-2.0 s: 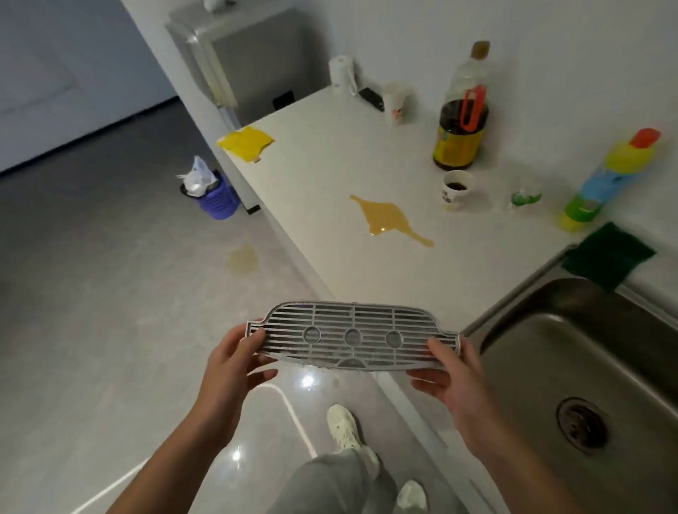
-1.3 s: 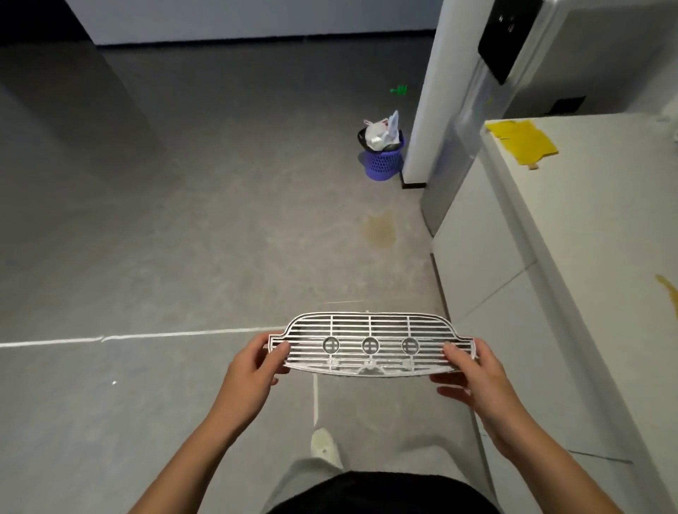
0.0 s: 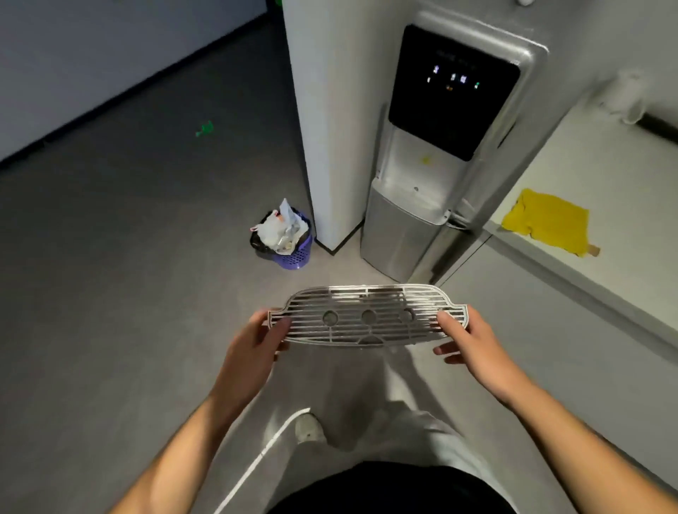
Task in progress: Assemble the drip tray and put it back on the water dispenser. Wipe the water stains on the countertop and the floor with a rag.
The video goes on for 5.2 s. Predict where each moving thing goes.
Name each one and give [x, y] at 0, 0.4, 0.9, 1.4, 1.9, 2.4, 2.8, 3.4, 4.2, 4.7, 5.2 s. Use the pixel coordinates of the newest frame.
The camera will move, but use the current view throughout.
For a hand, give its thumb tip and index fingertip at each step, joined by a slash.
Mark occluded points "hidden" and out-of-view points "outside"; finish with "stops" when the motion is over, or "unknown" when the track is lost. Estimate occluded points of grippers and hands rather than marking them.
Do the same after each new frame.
silver slotted drip tray: [369, 316] [384, 233] [403, 187] [403, 194] [410, 201] [411, 198] [411, 197] [409, 197] [409, 197] [409, 197] hidden
yellow rag: [549, 221] [549, 221] [549, 221] [549, 221] [549, 221] [549, 221] [549, 221] [549, 221] [581, 249] outside outside
left hand: [282, 319]/[291, 318] [317, 213]/[325, 213] [353, 163]/[358, 165] [369, 171]/[370, 174] [376, 180]/[378, 183] [378, 176]/[378, 182] [379, 175]/[379, 180] [405, 177]/[401, 183] [548, 212]/[550, 201] [667, 257]/[667, 241] outside
right hand: [442, 310]/[437, 314] [444, 245]/[441, 250] [447, 198]/[444, 205] [434, 208]/[437, 214] [440, 216]/[440, 220] [442, 212]/[442, 216] [441, 211]/[441, 217] [470, 213]/[471, 210] [598, 242]/[598, 256] outside outside

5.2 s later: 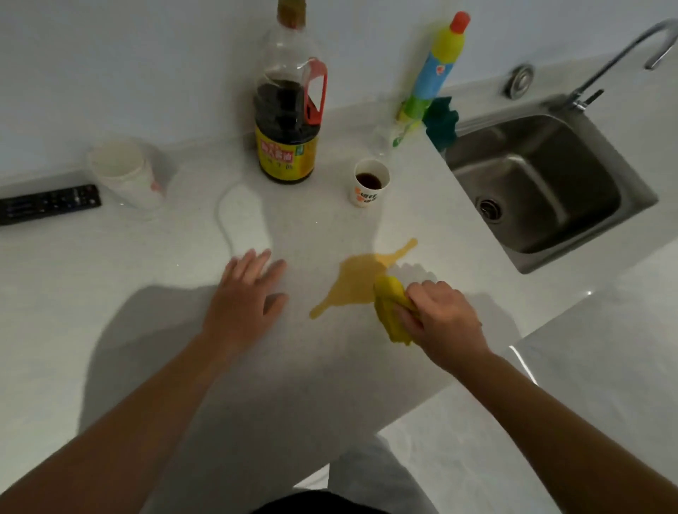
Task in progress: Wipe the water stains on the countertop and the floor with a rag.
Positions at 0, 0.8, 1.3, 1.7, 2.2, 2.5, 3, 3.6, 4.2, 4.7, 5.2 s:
yellow rag: [394, 308] [406, 253] [403, 284] [389, 275] [371, 287] [364, 263] [360, 347] [326, 247] [339, 322] [290, 255] [430, 326]
left hand: [282, 296]/[278, 268] [282, 292]/[275, 259] [280, 293]/[275, 258] [278, 290]/[276, 258] [269, 286]/[260, 254] [266, 284]/[260, 255] [239, 309]/[229, 277] [225, 317]/[212, 280] [226, 319]/[211, 281] [223, 313]/[209, 282] [211, 374]/[203, 340]
right hand: [400, 301]/[418, 306] [394, 250]/[403, 221] [385, 271]/[407, 242] [370, 283]/[375, 245] [344, 295]/[367, 255] [339, 274]/[344, 230] [326, 364]/[349, 314] [298, 266]/[304, 221] [302, 341]/[325, 290] [262, 280]/[272, 234] [402, 338]/[420, 296]

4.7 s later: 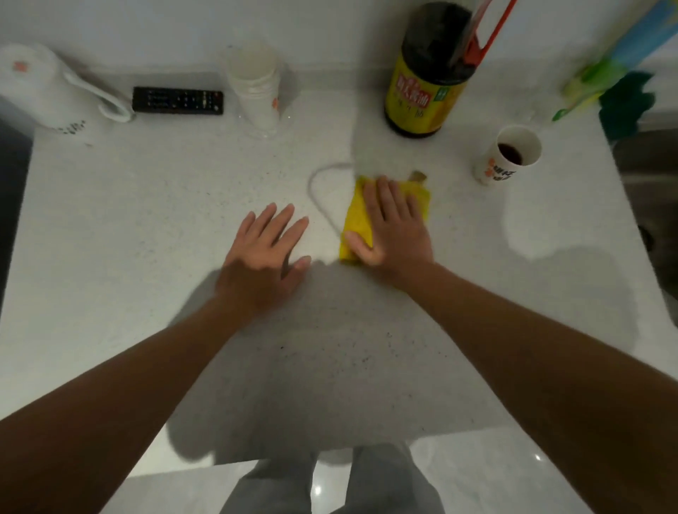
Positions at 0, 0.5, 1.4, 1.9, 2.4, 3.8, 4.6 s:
yellow rag: [382, 218] [526, 354] [427, 365] [314, 241] [297, 416] outside [193, 479]
left hand: [304, 254]/[299, 219] [278, 310]/[278, 274] [199, 360]/[204, 319] [194, 352]/[195, 313] [173, 400]/[182, 369] outside [133, 481]/[119, 462]
right hand: [351, 233]/[375, 188] [489, 350]/[526, 310] [390, 376]/[426, 322] [272, 247]/[308, 201] [293, 432]/[313, 402] outside [190, 486]/[198, 476]

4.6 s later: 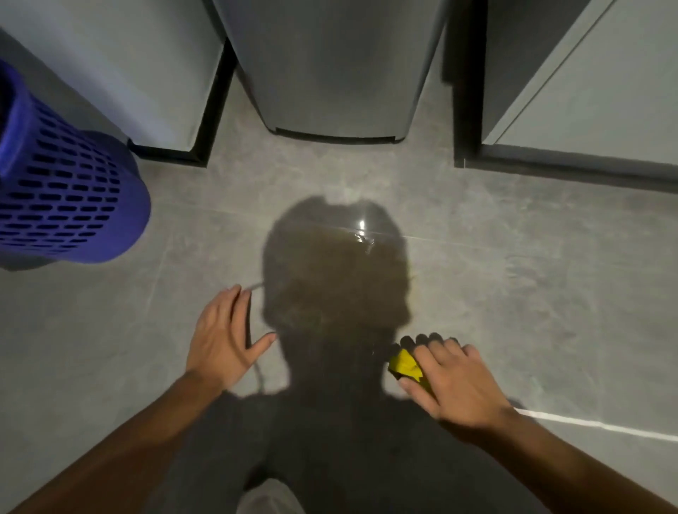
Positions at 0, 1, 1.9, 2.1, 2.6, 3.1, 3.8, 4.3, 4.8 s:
yellow rag: [408, 366] [432, 301] [386, 326] [388, 248] [390, 311] [375, 238] [367, 382] [310, 225] [336, 273]
left hand: [273, 334]/[243, 294] [274, 333]/[247, 288] [273, 331]/[248, 286] [274, 331]/[247, 288] [253, 345]/[224, 291] [237, 347]/[207, 299] [238, 345]/[208, 296] stops
right hand: [407, 377]/[418, 364] [396, 319]/[421, 277] [346, 325]/[386, 304] [351, 255]/[382, 225] [366, 345]/[372, 301] [338, 245]/[365, 209] [332, 415]/[346, 365] [273, 237]/[297, 201] [325, 310]/[317, 269]

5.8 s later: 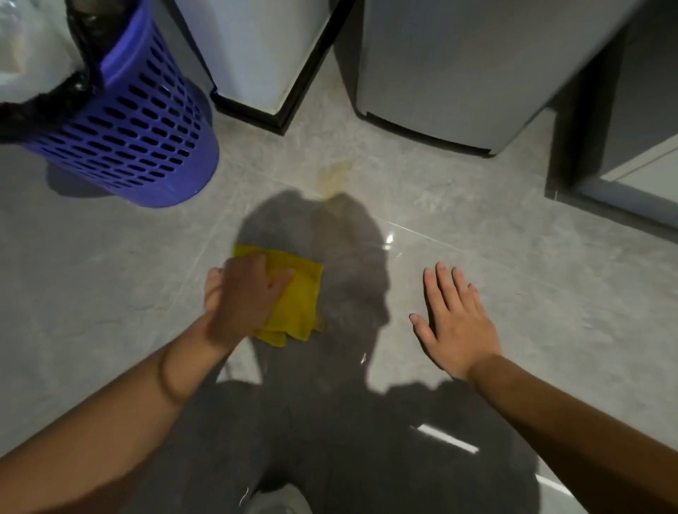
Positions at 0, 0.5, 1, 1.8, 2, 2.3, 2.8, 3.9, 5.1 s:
yellow rag: [279, 295] [306, 183] [313, 319] [374, 278] [368, 354] [389, 296] [456, 291] [555, 334] hidden
left hand: [290, 270]/[262, 277] [325, 217]/[325, 165] [336, 363]/[336, 299] [370, 322]/[398, 277] [385, 407]/[396, 342] [433, 323]/[397, 274] [442, 338]/[483, 295] [532, 382]/[578, 346] unknown
right hand: [416, 312]/[432, 270] [416, 314]/[434, 273] [417, 316]/[434, 274] [487, 355]/[511, 319] [489, 357]/[512, 318] [489, 358]/[511, 318] [552, 381]/[559, 339] [602, 468]/[631, 448] unknown

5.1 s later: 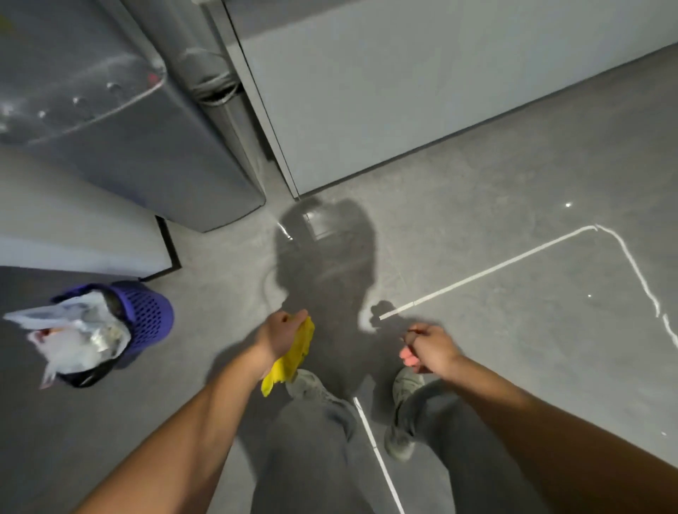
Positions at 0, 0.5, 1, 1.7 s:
yellow rag: [290, 355] [321, 386] [476, 15] outside
left hand: [304, 312]/[299, 338] [333, 290]/[343, 323] outside outside
right hand: [409, 337]/[402, 336] [587, 280]/[580, 298] outside outside

